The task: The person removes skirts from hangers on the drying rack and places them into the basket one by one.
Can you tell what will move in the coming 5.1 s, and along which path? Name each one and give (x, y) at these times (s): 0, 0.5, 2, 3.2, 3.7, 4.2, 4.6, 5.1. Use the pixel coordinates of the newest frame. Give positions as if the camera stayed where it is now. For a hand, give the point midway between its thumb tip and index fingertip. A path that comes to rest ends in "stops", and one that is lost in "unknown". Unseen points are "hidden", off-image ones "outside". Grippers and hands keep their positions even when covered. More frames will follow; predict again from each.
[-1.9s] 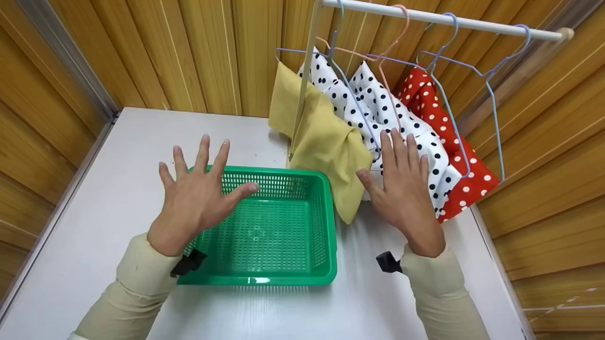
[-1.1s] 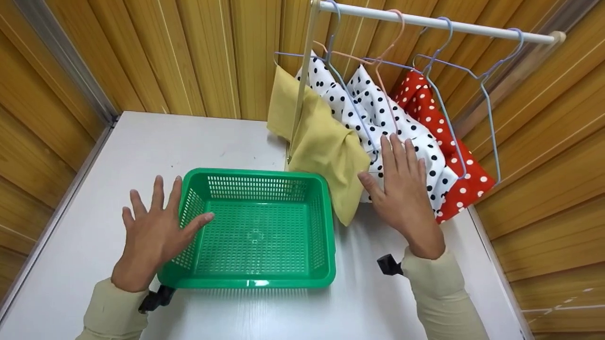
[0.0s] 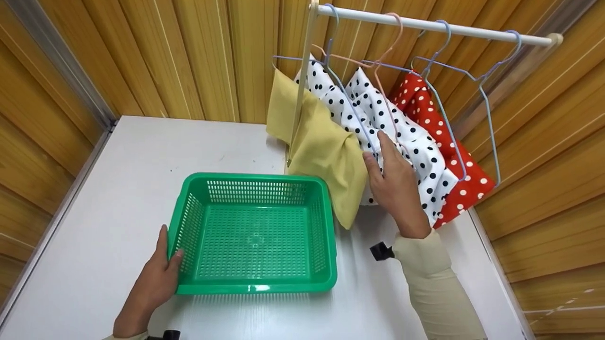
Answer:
yellow skirt: (322, 147) (322, 147) (324, 148) (345, 161) (355, 168) (364, 177) (363, 181) (357, 183)
blue wire hanger: (330, 74) (330, 74) (332, 66) (382, 67) (398, 71) (408, 73) (407, 74) (396, 75)
left hand: (177, 239) (177, 239) (177, 239) (179, 239) (177, 239) (186, 232) (243, 214) (322, 199)
right hand: (378, 144) (371, 128) (366, 124) (412, 146) (429, 157) (444, 172) (445, 177) (436, 180)

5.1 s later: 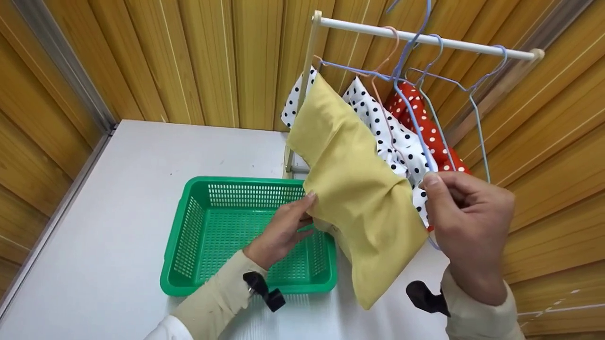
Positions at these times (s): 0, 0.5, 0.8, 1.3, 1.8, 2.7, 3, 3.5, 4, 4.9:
yellow skirt: (357, 187) (352, 189) (347, 194) (333, 184) (318, 171) (305, 172) (309, 169) (266, 224) (261, 227) (262, 243)
blue wire hanger: (396, 88) (419, 90) (423, 93) (433, 94) (426, 97) (424, 113) (432, 111) (405, 119) (406, 119) (398, 120)
left hand: (322, 202) (315, 207) (300, 215) (265, 205) (236, 196) (207, 195) (202, 199) (199, 216) (206, 242) (265, 247)
right hand: (432, 184) (444, 172) (451, 169) (458, 171) (454, 172) (449, 188) (449, 191) (430, 195) (430, 196) (421, 197)

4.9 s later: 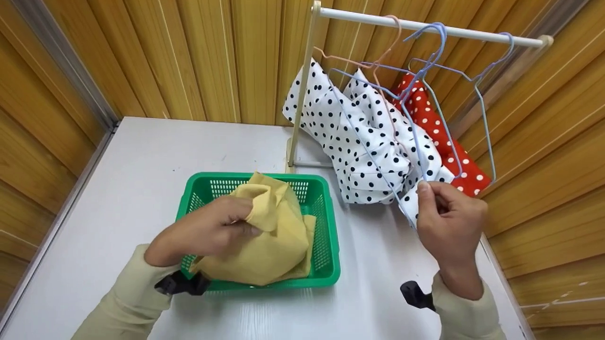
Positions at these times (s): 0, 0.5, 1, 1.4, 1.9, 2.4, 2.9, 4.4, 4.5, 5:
yellow skirt: (263, 238) (254, 231) (251, 232) (253, 231) (258, 237) (249, 236) stops
blue wire hanger: (400, 112) (404, 113) (395, 116) (395, 118) (392, 114) (378, 100) (374, 88) (333, 79) stops
left hand: (266, 242) (242, 191) (203, 199) (232, 210) (243, 224) (186, 226) (180, 240) stops
right hand: (424, 190) (426, 189) (419, 188) (421, 192) (415, 189) (403, 175) (393, 159) (352, 133) (350, 133) (346, 136)

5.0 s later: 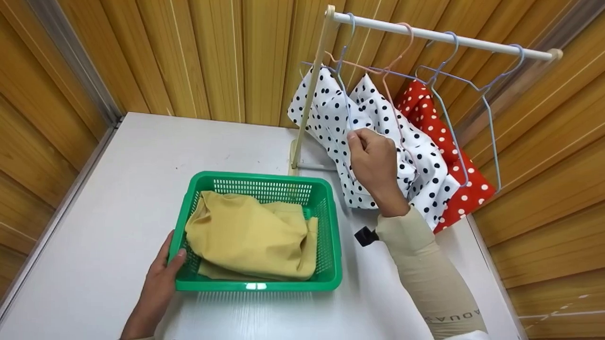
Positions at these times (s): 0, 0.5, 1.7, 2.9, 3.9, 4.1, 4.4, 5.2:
white skirt with black polka dots: (337, 139) (337, 139) (337, 139) (337, 139) (379, 133) stops
pink wire hanger: (384, 78) (384, 78) (384, 78) (384, 78) (390, 76) (389, 74) (395, 72) (401, 77)
right hand: (355, 140) (359, 142) (412, 126) (403, 141) (408, 138) (410, 137) (414, 135) (418, 140)

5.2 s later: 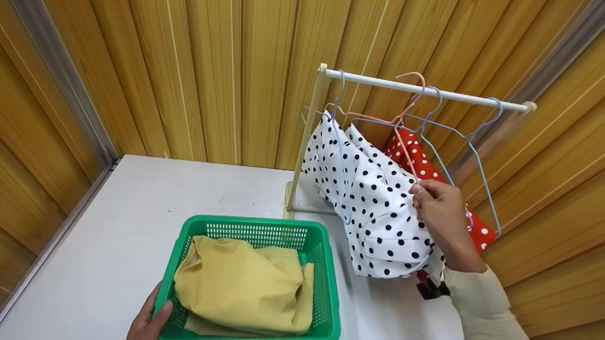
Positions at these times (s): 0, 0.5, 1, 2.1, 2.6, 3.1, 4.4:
white skirt with black polka dots: (371, 201) (377, 205) (379, 207) (381, 216) (383, 220) (383, 223) (372, 238)
pink wire hanger: (396, 131) (401, 132) (404, 133) (409, 137) (413, 139) (410, 140) (414, 148)
left hand: (173, 292) (172, 291) (172, 291) (169, 285) (177, 269) (226, 248) (332, 235)
right hand: (417, 192) (422, 197) (420, 202) (423, 215) (428, 220) (426, 226) (427, 227)

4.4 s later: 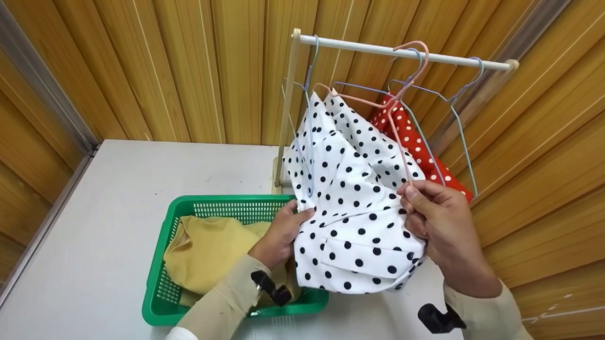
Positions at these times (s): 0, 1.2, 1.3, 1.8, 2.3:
white skirt with black polka dots: (354, 208) (328, 208) (326, 207) (320, 207) hidden
pink wire hanger: (389, 114) (395, 122) (396, 123) (397, 126) hidden
left hand: (318, 207) (287, 220) (285, 220) (270, 223) unknown
right hand: (405, 193) (415, 190) stops

